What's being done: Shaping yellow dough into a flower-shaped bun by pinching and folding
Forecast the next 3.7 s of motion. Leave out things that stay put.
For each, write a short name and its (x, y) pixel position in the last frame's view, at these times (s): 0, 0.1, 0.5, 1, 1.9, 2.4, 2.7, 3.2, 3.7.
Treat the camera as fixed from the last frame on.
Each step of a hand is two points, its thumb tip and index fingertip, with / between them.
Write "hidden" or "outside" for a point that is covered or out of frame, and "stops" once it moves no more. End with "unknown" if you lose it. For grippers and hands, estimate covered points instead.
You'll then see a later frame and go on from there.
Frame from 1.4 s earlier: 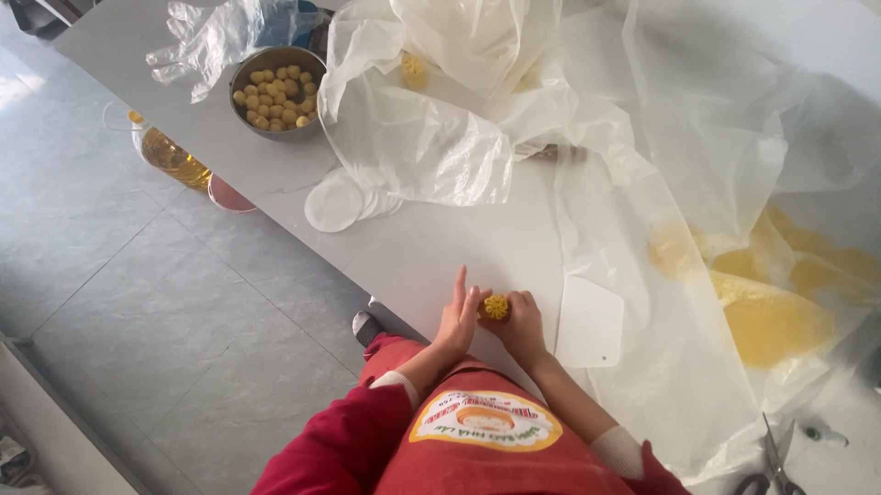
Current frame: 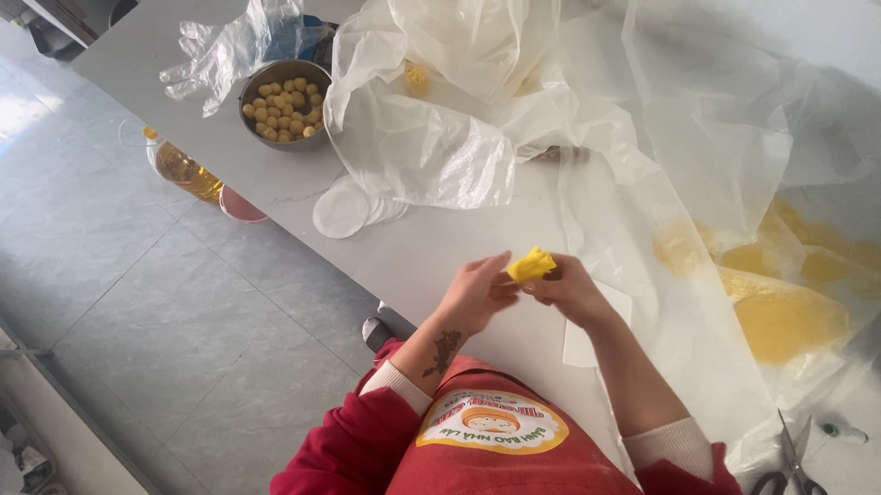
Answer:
yellow pleated dough bun: (531, 265) (532, 261) (534, 238) (523, 239) (540, 212) (522, 218) (508, 240) (518, 261) (501, 303)
left hand: (509, 253)/(512, 258) (515, 249)/(524, 252) (512, 226)/(536, 226) (504, 221)/(534, 222) (505, 204)/(532, 198) (501, 200)/(530, 210) (488, 222)/(515, 233) (502, 247)/(516, 250) (454, 281)/(468, 282)
right hand: (520, 287)/(526, 274) (518, 294)/(527, 264) (559, 266)/(563, 220) (519, 263)/(529, 200) (531, 232)/(544, 173) (529, 250)/(537, 189) (511, 279)/(533, 204) (498, 291)/(522, 237) (489, 320)/(508, 281)

